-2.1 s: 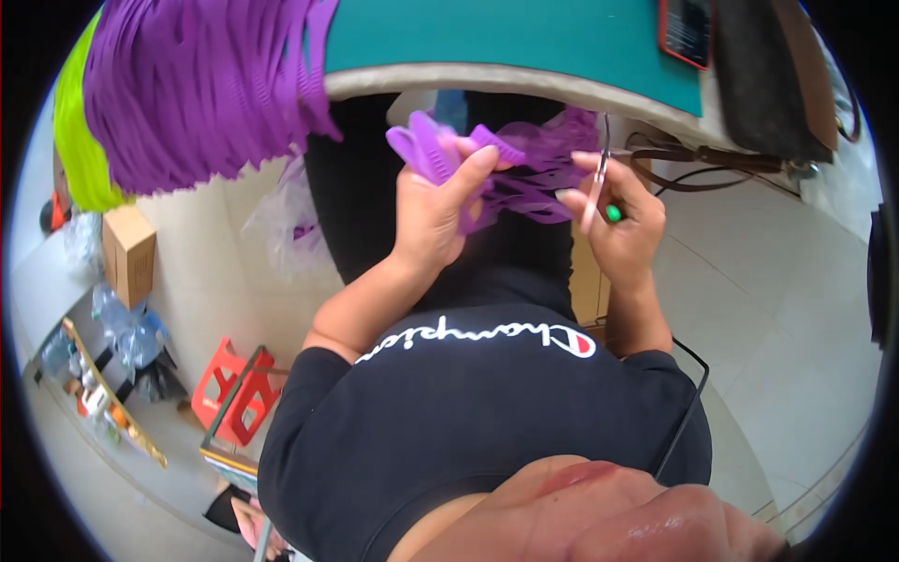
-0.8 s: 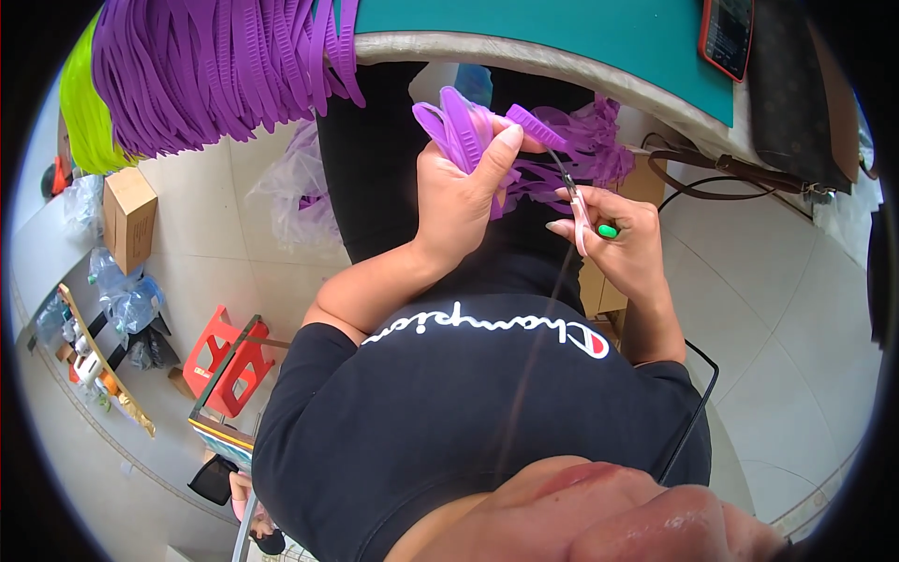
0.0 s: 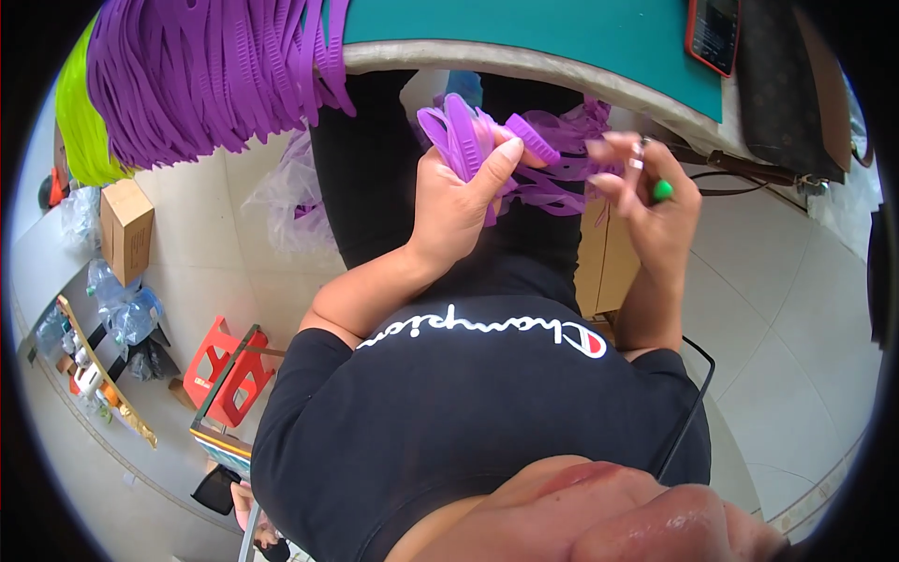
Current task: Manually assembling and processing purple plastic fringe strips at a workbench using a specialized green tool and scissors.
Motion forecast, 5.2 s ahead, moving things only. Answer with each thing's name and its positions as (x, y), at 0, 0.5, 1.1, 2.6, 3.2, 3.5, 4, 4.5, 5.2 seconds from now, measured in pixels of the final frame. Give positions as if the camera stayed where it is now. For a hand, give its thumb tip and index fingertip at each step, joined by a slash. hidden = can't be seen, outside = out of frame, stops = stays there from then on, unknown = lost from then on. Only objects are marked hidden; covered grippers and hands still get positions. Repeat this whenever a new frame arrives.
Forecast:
pink-handled scissors: (635, 163) (561, 150) (603, 156) (753, 172) (612, 185) (671, 130) (576, 215) (580, 207) (574, 203)
green-handled tool: (662, 190) (583, 171) (619, 177) (764, 180) (625, 170) (689, 155) (604, 231) (603, 215) (597, 212)
bunch of purple straps: (468, 140) (472, 153) (490, 156) (504, 146) (538, 228) (532, 152) (503, 125) (500, 132) (499, 136)
left hand: (511, 142)/(519, 153) (503, 160)/(498, 167) (520, 164)/(521, 169) (528, 169)/(533, 171) (530, 262)/(536, 252) (560, 182)/(557, 193) (538, 114)/(551, 128) (538, 130)/(543, 130) (556, 153)/(545, 114)
right hand: (593, 181)/(603, 152) (531, 178)/(545, 155) (560, 177)/(576, 160) (699, 189)/(719, 156) (596, 236)/(594, 198) (624, 151)/(622, 116) (558, 250)/(550, 229) (565, 243)/(547, 216) (570, 238)/(538, 213)

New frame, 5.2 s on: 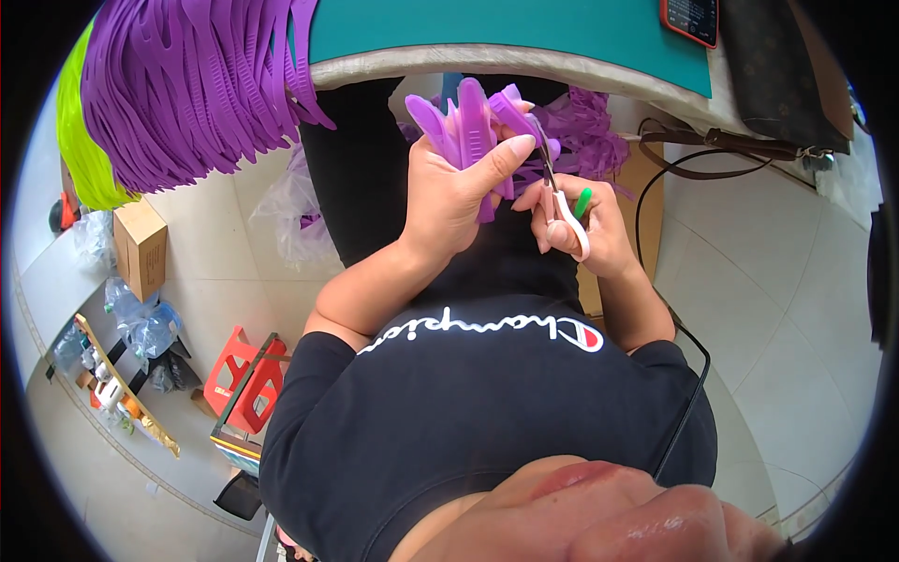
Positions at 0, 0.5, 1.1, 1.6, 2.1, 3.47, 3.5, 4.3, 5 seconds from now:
pink-handled scissors: (556, 194) (559, 196) (559, 200) (611, 161) (627, 124) hidden hidden outside outside
green-handled tool: (582, 202) (587, 206) (594, 214) (622, 167) (641, 139) hidden hidden (509, 9) (501, 73)
bunch of purple straps: (471, 132) (474, 131) (474, 132) (485, 144) (498, 183) (433, 178) (434, 181) (455, 181) (395, 167)
purple strap: hidden hidden hidden (527, 135) (542, 186) hidden hidden outside hidden
left hand: (529, 144)/(518, 104) (529, 150)/(517, 104) (533, 146)/(524, 109) (540, 168)/(528, 110) (527, 239)/(550, 164) (415, 134)/(435, 134) (421, 133)/(441, 133) (433, 145)/(452, 138) (371, 148)/(409, 98)
right hand: (549, 231)/(524, 207) (543, 241)/(530, 213) (543, 245)/(532, 219) (557, 176)/(579, 140) (593, 122)/(608, 107) unknown

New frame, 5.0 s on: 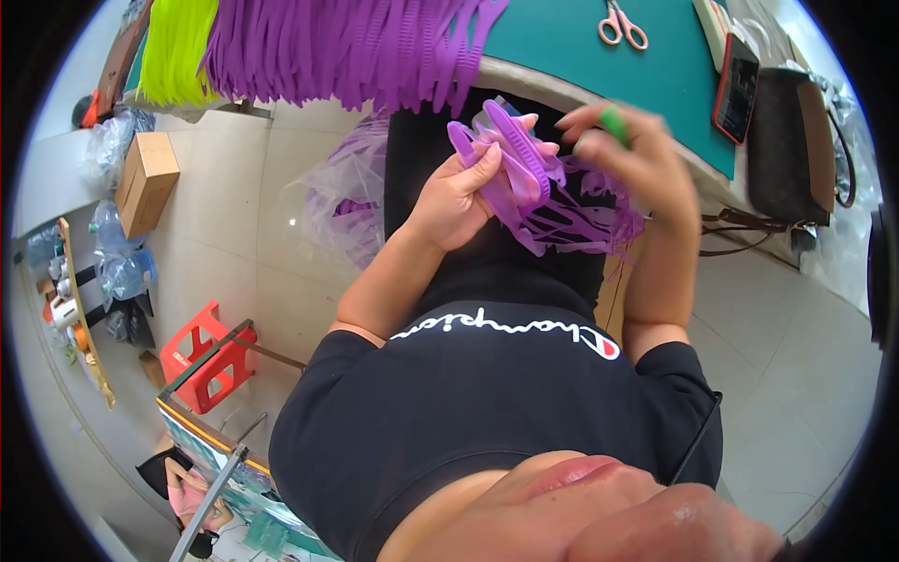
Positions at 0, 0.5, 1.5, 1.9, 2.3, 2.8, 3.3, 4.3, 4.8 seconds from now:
green-handled tool: (614, 126) (600, 189) (666, 214) (644, 226) (648, 228) (630, 220) (633, 213) (802, 276) hidden
bunch of purple straps: (508, 166) (566, 172) (564, 173) (572, 158) (575, 152) (575, 146) (574, 166) (470, 156) (500, 173)
purple strap: hidden hidden hidden hidden hidden hidden hidden (798, 312) (859, 248)
left hand: (503, 142)/(535, 120) (574, 197)/(574, 178) (569, 158)/(566, 162) (575, 141)/(571, 145) (582, 143)/(579, 145) (584, 147)/(577, 149) (584, 180)/(578, 164) (457, 132)/(455, 121) (490, 161)/(499, 135)
right hand: (593, 138)/(587, 111) (581, 190)/(587, 182) (692, 192)/(636, 202) (610, 198)/(622, 183) (613, 194)/(621, 181) (608, 186)/(613, 178) (595, 186)/(621, 193) (829, 331)/(824, 331) unknown

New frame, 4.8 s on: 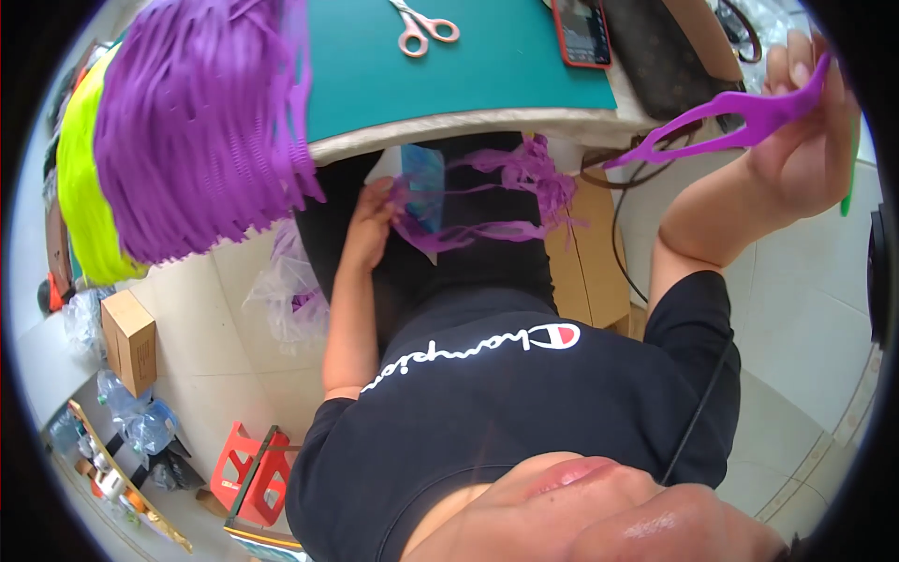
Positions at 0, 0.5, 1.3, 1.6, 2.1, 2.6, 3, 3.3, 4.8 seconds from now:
green-handled tool: (848, 190) (729, 124) (495, 92) (517, 181) (509, 164) (499, 143) (488, 121) (524, 199) (506, 214)
bunch of purple straps: (407, 214) (437, 206) (444, 213) (442, 218) (447, 232) (441, 221) (442, 209) (431, 202) (493, 261)
purple strap: (780, 110) (226, 99) hidden hidden hidden hidden hidden hidden hidden
left hand: (393, 208)/(390, 180) (428, 214)/(429, 190) (439, 210)/(440, 202) (430, 203)/(432, 199) (445, 224)/(446, 221) (430, 221)/(432, 215) (417, 199)/(418, 186) (423, 206)/(418, 189) (489, 240)/(500, 230)

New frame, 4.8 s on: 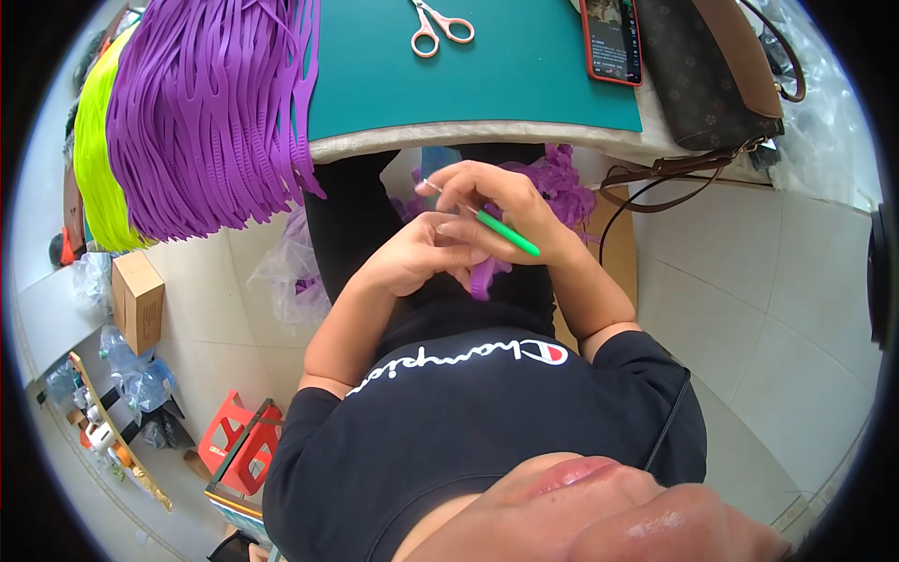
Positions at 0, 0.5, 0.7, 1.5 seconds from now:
green-handled tool: (499, 229) (564, 199) (560, 206) (555, 212)
bunch of purple straps: (483, 274) (477, 185) (472, 187) (469, 187)
left hand: (480, 253)/(494, 242) (471, 195)/(477, 169) (469, 196)/(473, 172) (467, 194)/(469, 170)
right hand: (455, 215)/(452, 195) (517, 192)/(514, 186) (511, 196)/(509, 189) (509, 200)/(506, 193)

